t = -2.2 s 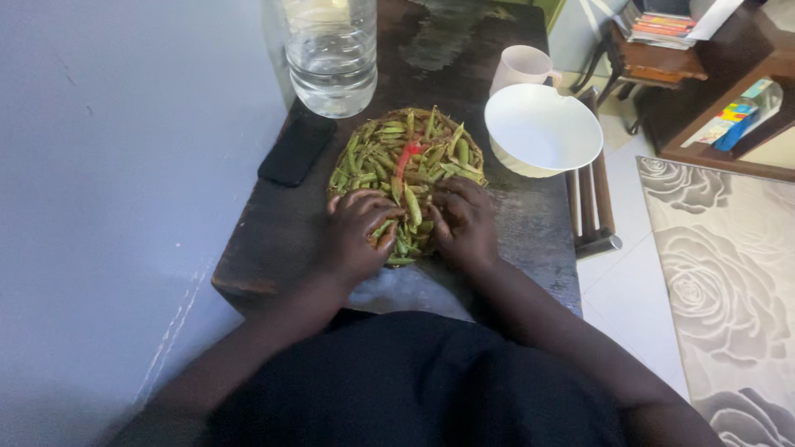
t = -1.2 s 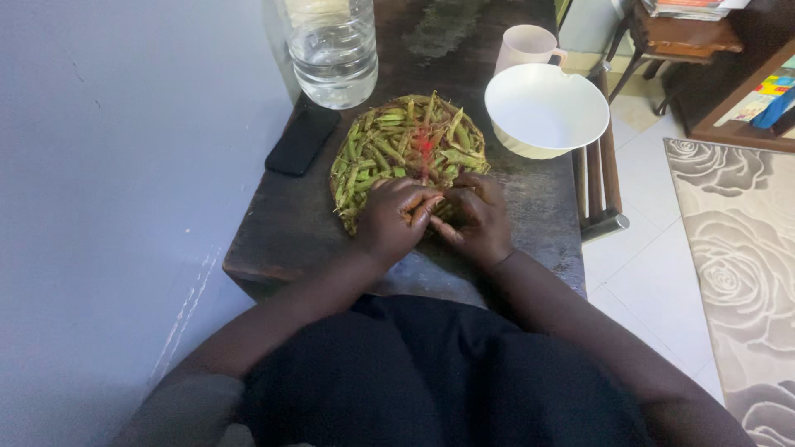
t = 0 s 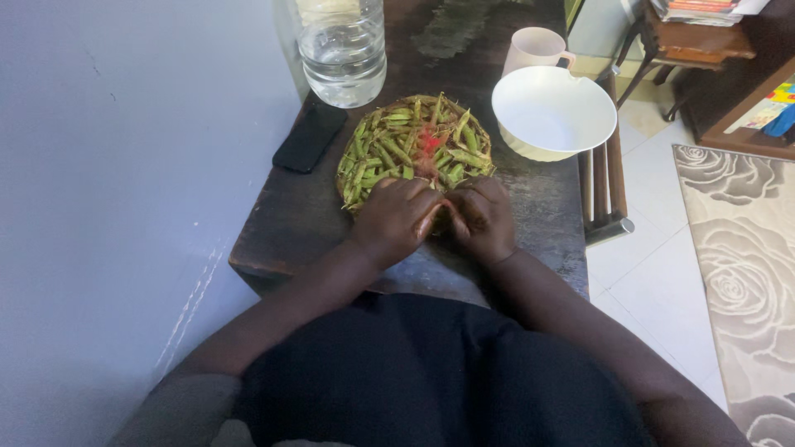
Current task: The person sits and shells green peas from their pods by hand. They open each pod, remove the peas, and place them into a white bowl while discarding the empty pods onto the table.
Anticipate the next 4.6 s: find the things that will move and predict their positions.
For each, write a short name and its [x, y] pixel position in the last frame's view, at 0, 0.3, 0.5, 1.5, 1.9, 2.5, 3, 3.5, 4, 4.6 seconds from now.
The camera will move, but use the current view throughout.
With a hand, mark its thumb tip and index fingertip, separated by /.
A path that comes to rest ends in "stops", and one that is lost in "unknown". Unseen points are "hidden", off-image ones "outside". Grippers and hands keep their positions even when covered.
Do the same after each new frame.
red mesh bag of pea pods: [416, 160] [410, 162] [412, 161] [405, 157] [400, 148] [390, 147] stops
green pea pod: hidden hidden hidden [383, 249] [383, 249] [406, 225] [443, 209] [437, 214] [437, 210] [440, 216]
left hand: [437, 212]/[439, 197] [436, 197]/[429, 189] [422, 186]/[422, 173] [387, 211]/[383, 165] [378, 189]/[360, 138] [399, 229]/[409, 214] [445, 220]/[442, 204] [441, 224]/[440, 213] [440, 219]/[434, 210] [441, 224]/[446, 218]
right hand: [443, 203]/[449, 198] [444, 201]/[456, 199] [447, 208]/[454, 206] [440, 212]/[452, 161] [423, 202]/[451, 137] [438, 224]/[438, 214] [459, 211]/[454, 200] [449, 217]/[448, 212] [453, 211]/[447, 208] [455, 213]/[454, 214]

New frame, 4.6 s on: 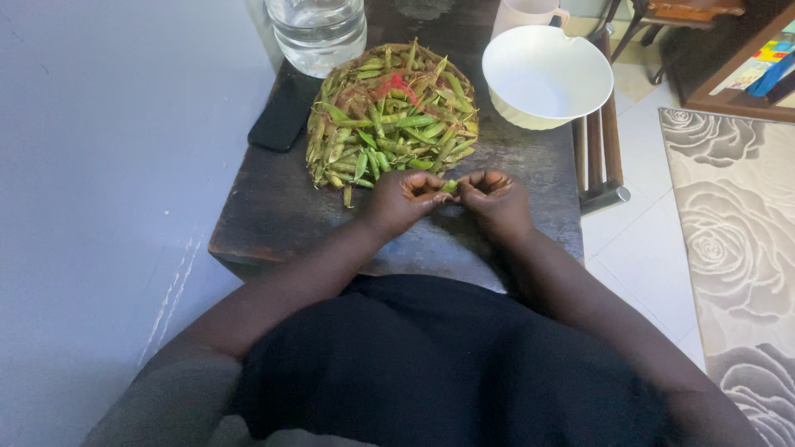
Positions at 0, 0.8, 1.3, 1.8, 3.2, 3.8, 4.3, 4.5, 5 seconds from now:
green pea pod: [450, 187] [446, 188] [448, 182] [461, 174] [464, 177] [440, 174] [440, 197] stops
left hand: [447, 197]/[452, 190] [440, 190]/[446, 182] [437, 181]/[441, 174] [435, 175]/[437, 163] [442, 180]/[450, 172] [420, 170]/[419, 156] [439, 239]/[443, 220] [436, 228]/[436, 218] [430, 265]/[437, 262]
right hand: [460, 185]/[459, 187] [459, 184]/[459, 186] [459, 177]/[458, 174] [482, 168]/[482, 165] [460, 180]/[460, 172] [477, 178]/[484, 172] [473, 228]/[476, 222] [475, 215]/[481, 217] [513, 177]/[491, 193]

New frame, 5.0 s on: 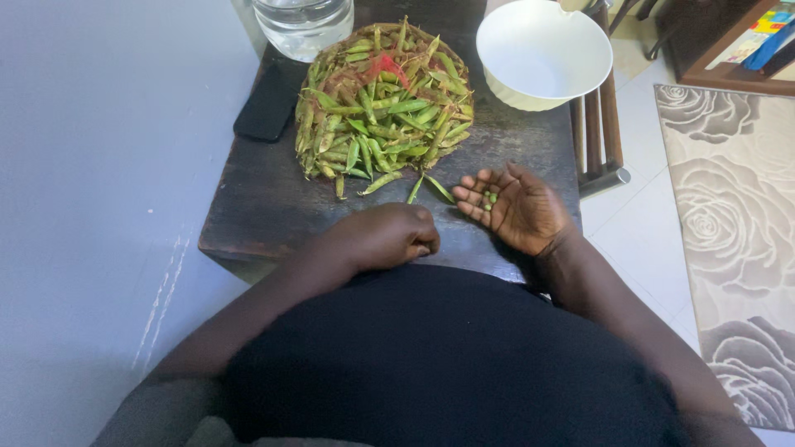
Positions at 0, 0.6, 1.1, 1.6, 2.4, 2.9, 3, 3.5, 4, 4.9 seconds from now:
green pea pod: [430, 185] [430, 185] [430, 185] [502, 154] [494, 154] stops
green pea pod: [381, 183] hidden hidden hidden [434, 172] [443, 169] [438, 174] [441, 176] [438, 180] [446, 188]
handful of shelled green peas: [489, 200] [531, 136] [527, 61] stops
left hand: [424, 256]/[431, 252] [451, 197]/[455, 184] [403, 147]/[407, 126] [421, 159]/[429, 142] [428, 169]/[433, 154] [433, 180]/[439, 170] [437, 181]/[445, 169] [438, 188]/[440, 175] [433, 179]/[437, 174] [433, 183]/[438, 175]
right hand: [507, 162]/[485, 178] [586, 91]/[541, 111] [472, 128]/[480, 131] [496, 155]/[504, 146] [438, 184]/[431, 176] [454, 178]/[442, 186] [453, 181]/[440, 192] [447, 178]/[453, 181] [451, 172]/[448, 170] [448, 164]/[446, 167]

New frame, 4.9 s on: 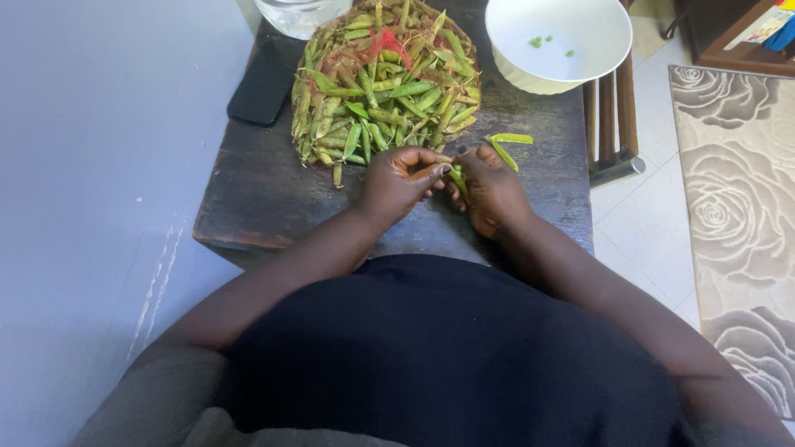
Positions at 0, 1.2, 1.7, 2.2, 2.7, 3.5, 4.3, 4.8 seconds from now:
green pea pod: [456, 178] [457, 157] [464, 162] [459, 163] [456, 161] [430, 139] [460, 183] [464, 180]
left hand: [442, 171]/[447, 163] [435, 158]/[434, 133] [439, 165]/[447, 150] [437, 157]/[441, 149] [432, 155]/[437, 144] [410, 136]/[409, 124] [438, 153]/[441, 141] [421, 127]/[427, 100]
right hand: [458, 152]/[456, 156] [456, 158]/[459, 150] [455, 163]/[446, 161] [460, 162]/[447, 163] [457, 159]/[448, 163] [448, 164]/[455, 164] [561, 25]/[559, 34] [448, 185]/[455, 178]

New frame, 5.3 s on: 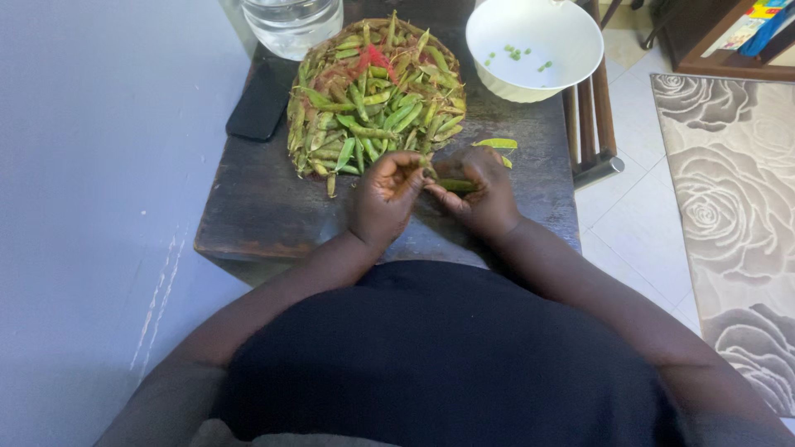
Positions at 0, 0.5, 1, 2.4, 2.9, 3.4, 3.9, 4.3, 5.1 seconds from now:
green pea pod: [425, 165] [422, 172] [423, 170] [435, 176] [436, 174] [437, 166] [447, 163] [448, 164] [443, 168]
left hand: [423, 174]/[423, 162] [417, 171]/[419, 153] [425, 178]/[427, 160] [434, 189]/[437, 170] [427, 177]/[436, 166] [422, 172]/[424, 163] [421, 170]/[429, 163] [436, 175]/[439, 170] [430, 168]/[432, 164]
right hand: [428, 190]/[441, 173] [433, 185]/[443, 182] [434, 182]/[442, 180] [448, 177]/[449, 176] [458, 170]/[457, 172] [447, 177]/[447, 170] [457, 160]/[454, 160] [454, 164]/[452, 163] [445, 173]/[445, 169]

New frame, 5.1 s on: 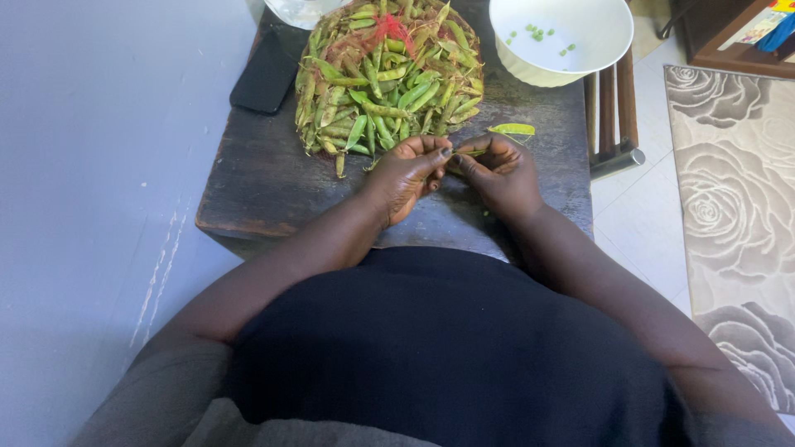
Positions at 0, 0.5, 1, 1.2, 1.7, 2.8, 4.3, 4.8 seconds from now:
green pea pod: [458, 171] [458, 171] [458, 171] [458, 171] [458, 171] [486, 177] [483, 142] [483, 142]
green pea pod: [462, 153] [452, 156] [456, 149] [490, 134] [483, 139] [483, 139] hidden hidden
left hand: [445, 154]/[447, 150] [445, 161]/[446, 149] [434, 158]/[445, 151] [419, 151]/[431, 142] [409, 148]/[421, 143] [439, 145]/[445, 173] [390, 127]/[390, 114] [395, 140]/[402, 137]
right hand: [461, 160]/[461, 155] [456, 165]/[454, 161] [481, 145]/[483, 144] [499, 136]/[505, 131] [476, 219]/[481, 210] [461, 165]/[464, 157] [496, 165]/[497, 134] [487, 166]/[488, 154]

